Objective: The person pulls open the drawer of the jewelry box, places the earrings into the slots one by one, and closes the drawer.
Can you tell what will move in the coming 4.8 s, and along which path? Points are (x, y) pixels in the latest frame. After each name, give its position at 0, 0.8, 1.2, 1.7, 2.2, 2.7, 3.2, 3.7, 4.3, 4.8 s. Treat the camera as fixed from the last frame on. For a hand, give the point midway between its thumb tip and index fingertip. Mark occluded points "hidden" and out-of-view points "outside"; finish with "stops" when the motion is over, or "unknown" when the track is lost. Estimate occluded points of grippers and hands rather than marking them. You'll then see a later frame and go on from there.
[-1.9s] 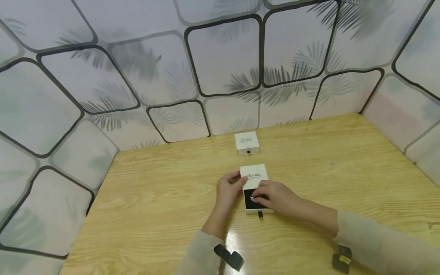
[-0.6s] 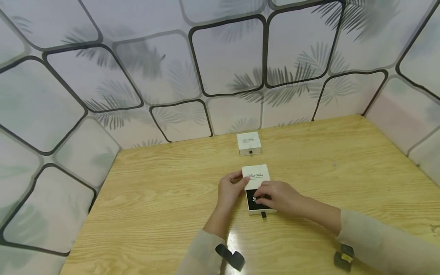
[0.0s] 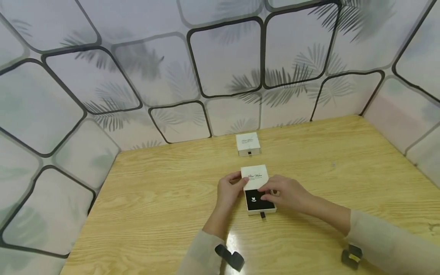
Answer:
right hand: (260, 195) (274, 182) (283, 176) (292, 166) (306, 158) (321, 154) (333, 156) (335, 159) (330, 162) (330, 163)

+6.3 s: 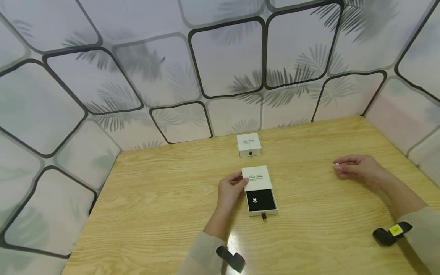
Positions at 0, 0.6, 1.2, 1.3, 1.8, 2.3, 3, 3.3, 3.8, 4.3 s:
small silver earring: (337, 164) (332, 165) (330, 166) (329, 166) (325, 171) (319, 173) (311, 178) (302, 179) (292, 184) (282, 192)
right hand: (336, 166) (331, 166) (328, 166) (328, 167) (324, 171) (319, 173) (310, 178) (302, 179) (291, 184) (281, 192)

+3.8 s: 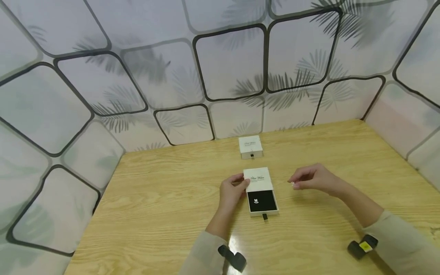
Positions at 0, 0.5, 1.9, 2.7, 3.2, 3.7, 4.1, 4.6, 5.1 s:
small silver earring: (292, 184) (283, 192) (267, 199) stops
right hand: (292, 185) (282, 192) (266, 199) stops

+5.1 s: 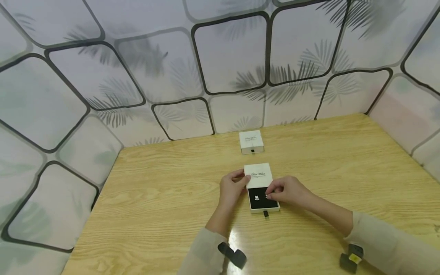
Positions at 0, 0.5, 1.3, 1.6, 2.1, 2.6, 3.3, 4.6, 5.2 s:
right hand: (267, 196) (268, 194) (272, 207) (274, 211) (271, 222) (263, 223) (260, 214) (260, 208) (262, 204)

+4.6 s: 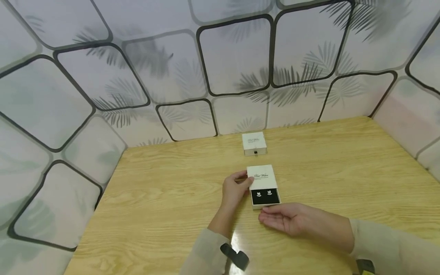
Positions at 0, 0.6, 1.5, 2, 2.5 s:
right hand: (263, 209) (265, 205) (265, 205) (264, 201) (262, 193)

